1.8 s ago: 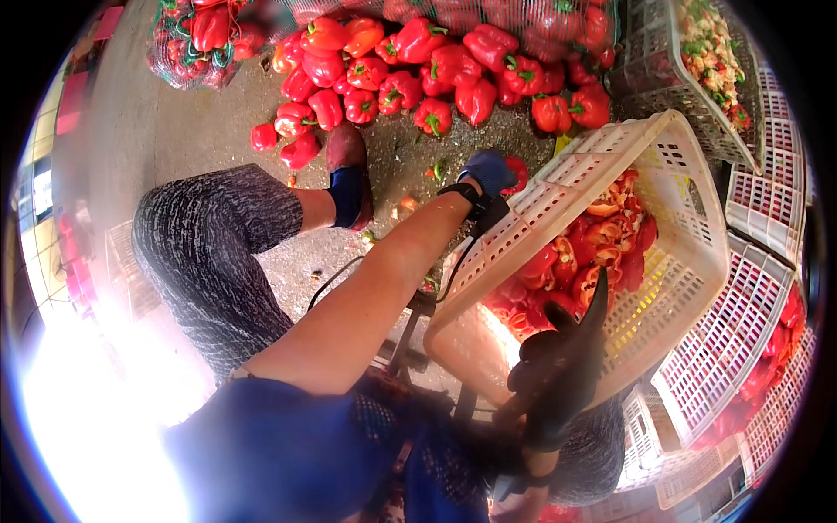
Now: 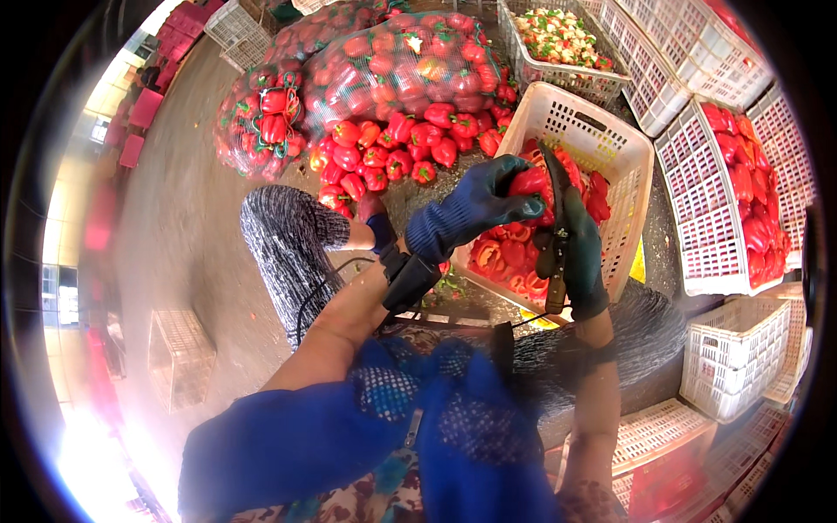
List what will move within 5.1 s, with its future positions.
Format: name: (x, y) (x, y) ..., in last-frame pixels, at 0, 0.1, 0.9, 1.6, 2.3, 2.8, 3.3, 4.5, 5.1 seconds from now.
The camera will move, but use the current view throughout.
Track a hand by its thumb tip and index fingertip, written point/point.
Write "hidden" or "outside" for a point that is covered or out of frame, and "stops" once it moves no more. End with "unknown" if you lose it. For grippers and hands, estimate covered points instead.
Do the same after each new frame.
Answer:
curved knife with wooden handle: (560, 225) (558, 234) (587, 197) (593, 199) (598, 202) (580, 215) (574, 211) hidden hidden
red bell pepper: (534, 191) (535, 208) (541, 195) (546, 194) (548, 203) hidden hidden hidden hidden
left hand: (535, 209)/(534, 175) (547, 231)/(551, 184) (533, 203)/(531, 191) (544, 214)/(553, 205) (530, 196)/(518, 200) (508, 182)/(513, 177) (538, 244)/(551, 224) (485, 229)/(480, 203) (484, 225)/(481, 207)
right hand: (574, 191)/(545, 198) (573, 198)/(543, 199) (561, 207)/(560, 187) (561, 218)/(574, 186) (566, 219)/(568, 200) (559, 206)/(562, 211) (554, 218)/(553, 211) (545, 222)/(547, 217) (539, 248)/(538, 243)

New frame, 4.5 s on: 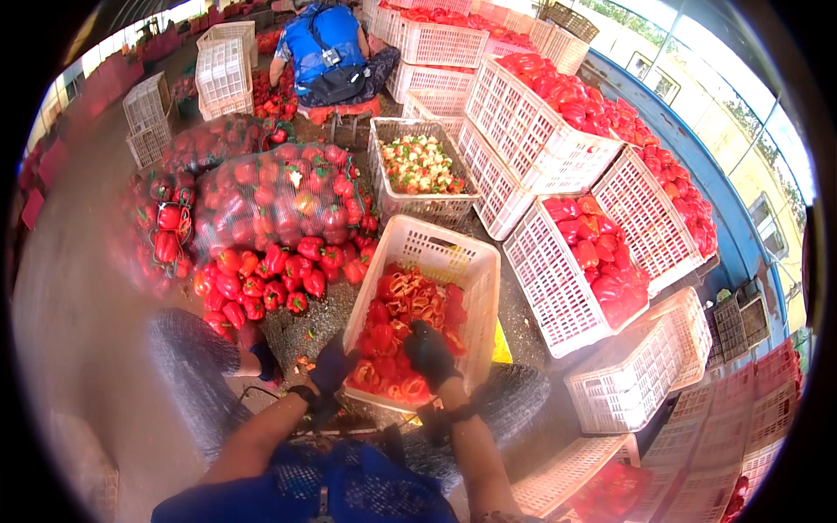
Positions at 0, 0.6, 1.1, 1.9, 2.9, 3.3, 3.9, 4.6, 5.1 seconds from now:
curved knife with wooden handle: hidden hidden hidden hidden (409, 335) (433, 333) (424, 319) (412, 315) (413, 311)
red bell pepper with green stem: (354, 271) (354, 271) (354, 271) (354, 271) (354, 271) (354, 271) (359, 268) (337, 299) (375, 301)
left hand: (359, 352)/(352, 330) (358, 349)/(353, 334) (356, 348)/(347, 332) (355, 350)/(350, 336) (358, 349)/(351, 336) (330, 334)/(329, 329) (361, 284)/(353, 267) (343, 301)/(333, 298) (370, 309)/(369, 290)
right hand: (409, 339)/(411, 334) (408, 361)/(407, 357) (398, 350)/(397, 345) (392, 357)/(391, 352) (406, 326)/(399, 316) (444, 307)/(420, 307) (432, 310)/(406, 324) (410, 301)/(409, 316) (398, 314)/(402, 298)

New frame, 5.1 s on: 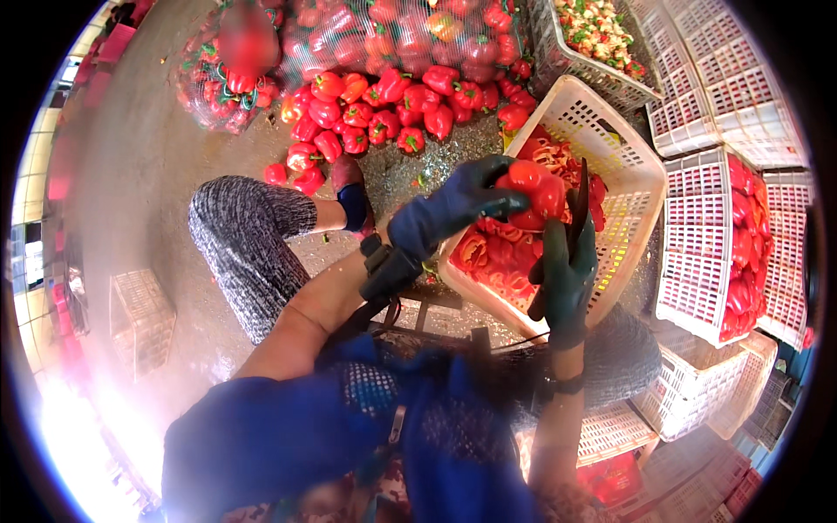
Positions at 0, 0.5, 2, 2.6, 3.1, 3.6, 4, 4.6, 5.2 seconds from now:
curved knife with wooden handle: (577, 229) (613, 268) (539, 278) (558, 313) (584, 287) (607, 263) (592, 258) (597, 250) (577, 266)
red bell pepper with green stem: (532, 194) (578, 245) (514, 244) (554, 251) (569, 247) (563, 245) (557, 250) hidden hidden
left hand: (522, 204)/(525, 170) (555, 245)/(561, 203) (515, 263)/(520, 220) (541, 273)/(569, 203) (549, 249)/(562, 250) (554, 264)/(552, 240) (538, 282)/(539, 257) (524, 266)/(529, 247) (508, 258)/(529, 248)
right hand: (559, 227)/(566, 200) (587, 270)/(594, 219) (557, 255)/(534, 248) (584, 265)/(562, 254) (555, 265)/(602, 250) (572, 264)/(585, 244) (568, 257)/(571, 242) (596, 238)/(597, 237) (587, 228)/(583, 224)

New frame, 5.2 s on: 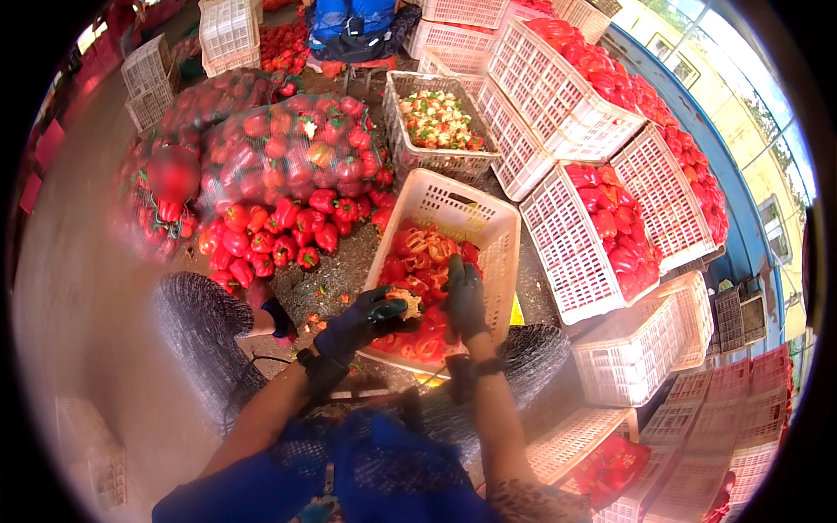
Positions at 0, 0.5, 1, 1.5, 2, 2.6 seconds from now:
curved knife with wooden handle: (456, 298) (446, 315) (443, 283) (458, 299) (453, 295) (444, 302)
pale pepper core: (403, 305) (378, 300) (389, 291) (393, 256) (411, 258) hidden
left hand: (397, 303)/(412, 295) (380, 301)/(391, 284) (394, 305)/(399, 281) (398, 266)/(400, 244) (414, 260)/(416, 247) (392, 208)/(386, 199)
right hand: (450, 267)/(449, 268) (441, 276)/(438, 277) (435, 272)/(424, 276) (468, 264)/(441, 264) (448, 275)/(438, 270) (450, 281)/(444, 278)

